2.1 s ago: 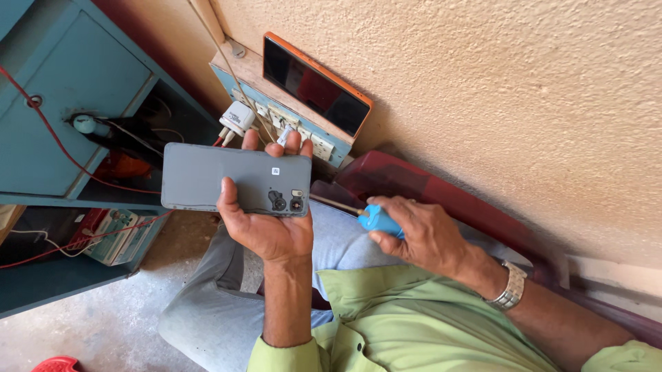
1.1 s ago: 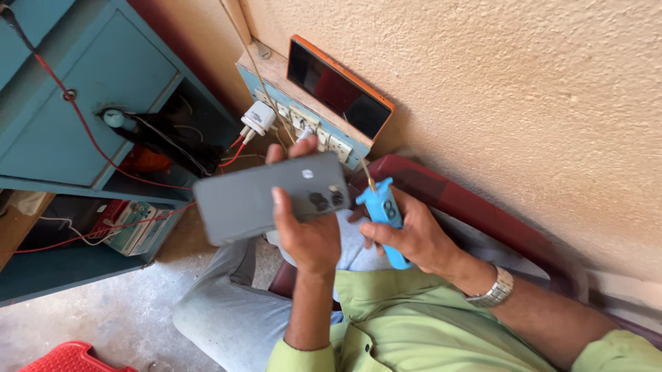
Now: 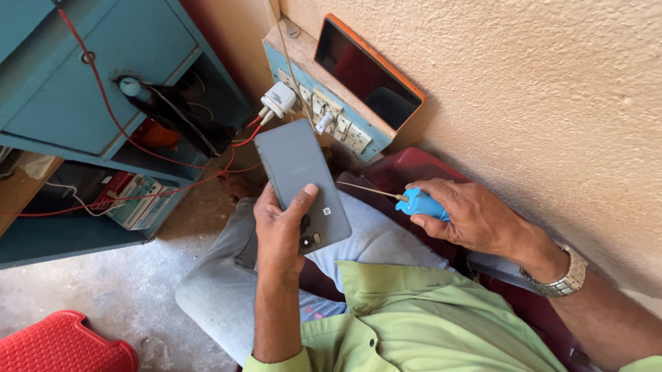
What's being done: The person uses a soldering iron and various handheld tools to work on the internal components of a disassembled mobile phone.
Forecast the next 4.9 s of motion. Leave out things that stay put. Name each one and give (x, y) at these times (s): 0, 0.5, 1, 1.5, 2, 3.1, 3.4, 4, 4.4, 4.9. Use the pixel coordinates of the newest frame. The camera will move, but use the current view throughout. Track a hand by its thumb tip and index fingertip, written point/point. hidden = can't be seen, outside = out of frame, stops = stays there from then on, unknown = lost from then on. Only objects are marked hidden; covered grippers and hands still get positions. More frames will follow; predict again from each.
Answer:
gray phone back cover: (302, 188) (309, 190) (315, 192) (309, 192) (312, 192) (323, 216) (327, 216) (325, 218) (331, 226) (283, 180)
blue rotary tool with metal rod: (422, 205) (423, 202) (421, 202) (422, 212) (426, 207) (441, 176) (439, 183) (440, 185) (431, 188) (405, 208)
left hand: (312, 187)/(307, 173) (320, 191)/(314, 175) (324, 195)/(319, 177) (315, 190)/(316, 176) (317, 191)/(317, 175) (324, 222)/(328, 206) (328, 222)/(332, 207) (328, 224)/(331, 210) (333, 232)/(337, 223) (288, 186)/(282, 173)
right hand: (414, 221)/(413, 190) (423, 217)/(411, 199) (415, 219)/(412, 188) (416, 224)/(413, 190) (419, 224)/(416, 188) (432, 192)/(435, 157) (431, 196)/(433, 161) (431, 200)/(433, 165) (423, 200)/(425, 161) (391, 227)/(390, 195)

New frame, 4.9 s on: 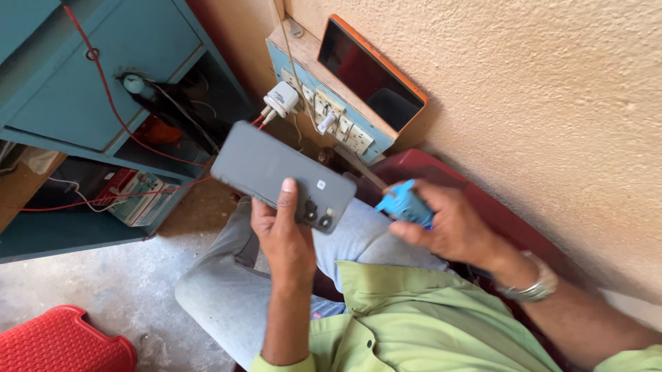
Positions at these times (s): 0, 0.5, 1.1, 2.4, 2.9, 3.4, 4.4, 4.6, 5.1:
gray phone back cover: (283, 177) (305, 190) (275, 180) (279, 187) (276, 189) (279, 191) (274, 194) (275, 196) (273, 199)
blue rotary tool with metal rod: (407, 207) (388, 179) (406, 211) (388, 225) (384, 227) (382, 227) (378, 230) (380, 228) (387, 236)
left hand: (289, 184)/(282, 170) (316, 198)/(322, 185) (281, 186)/(289, 164) (285, 194)/(294, 172) (283, 197)/(295, 171) (285, 199)/(299, 172) (280, 204)/(295, 175) (279, 205)/(295, 174) (278, 208)/(290, 179)
right hand: (392, 226)/(391, 194) (372, 184)/(368, 167) (399, 222)/(403, 193) (380, 235)/(386, 202) (375, 240)/(380, 203) (372, 240)/(378, 202) (370, 242)/(374, 204) (371, 242)/(376, 203) (382, 252)/(378, 214)

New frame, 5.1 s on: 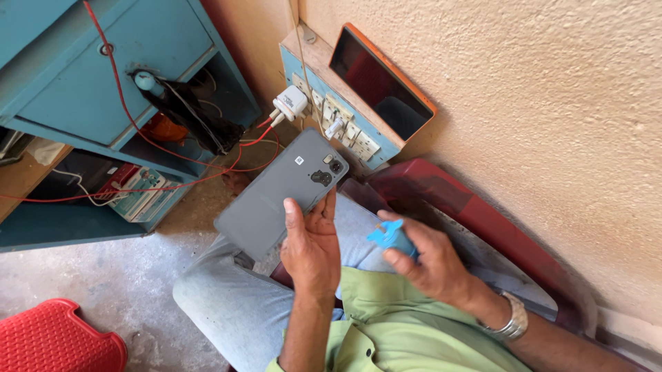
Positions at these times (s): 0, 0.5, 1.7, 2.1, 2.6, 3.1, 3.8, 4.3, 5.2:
gray phone back cover: (281, 195) (333, 223) (265, 347) hidden hidden hidden (262, 342) stops
blue rotary tool with metal rod: (393, 239) (408, 232) (383, 236) (354, 253) (289, 251) (279, 293) (342, 299) (353, 313) (344, 343)
orange utility knife: hidden hidden hidden hidden hidden hidden (382, 208) (403, 206) (404, 203)
left hand: (286, 204)/(298, 177) (336, 230)/(340, 227) (257, 355)/(235, 346) (298, 280)/(289, 252) (285, 223)/(290, 214) (271, 267)/(277, 252) (333, 245)/(352, 249) (355, 253)/(371, 248) (350, 292)/(368, 290)
right hand: (388, 255)/(385, 216) (403, 225)/(381, 207) (376, 228)/(350, 210) (351, 239)/(333, 230) (277, 182)/(287, 177) (149, 119)/(157, 101) (396, 216)/(387, 197) (423, 211)/(394, 196) (422, 216)/(405, 196)

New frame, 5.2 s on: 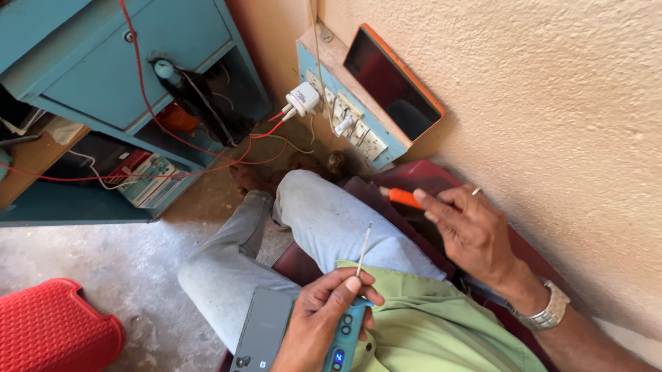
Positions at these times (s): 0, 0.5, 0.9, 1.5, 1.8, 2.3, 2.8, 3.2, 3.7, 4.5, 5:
blue rotary tool with metal rod: (344, 335) (344, 337) (344, 335) (341, 339) (342, 340) (351, 340) (340, 336) (336, 309) (281, 328) (327, 255) (399, 238)
orange utility knife: (411, 200) (396, 207) (404, 237) (399, 232) (403, 201) (402, 205) (414, 186) (361, 201) hidden hidden hidden
left hand: (353, 285)/(371, 285) (355, 289)/(373, 293) (351, 281)/(369, 282) (346, 284)/(364, 284) (349, 288)/(366, 288) (360, 288)/(378, 291) (345, 288)/(363, 286) (320, 260)/(336, 249) (261, 305)/(277, 292) (288, 267)/(273, 234) (273, 320)/(258, 303)
right hand: (428, 215)/(412, 192) (423, 213)/(403, 194) (415, 241)/(398, 225) (411, 239)/(400, 221) (414, 214)/(406, 191) (383, 239)/(372, 245) (397, 203)/(392, 216) (367, 224)/(355, 209) outside (315, 254)/(297, 244) (397, 227)/(373, 222)

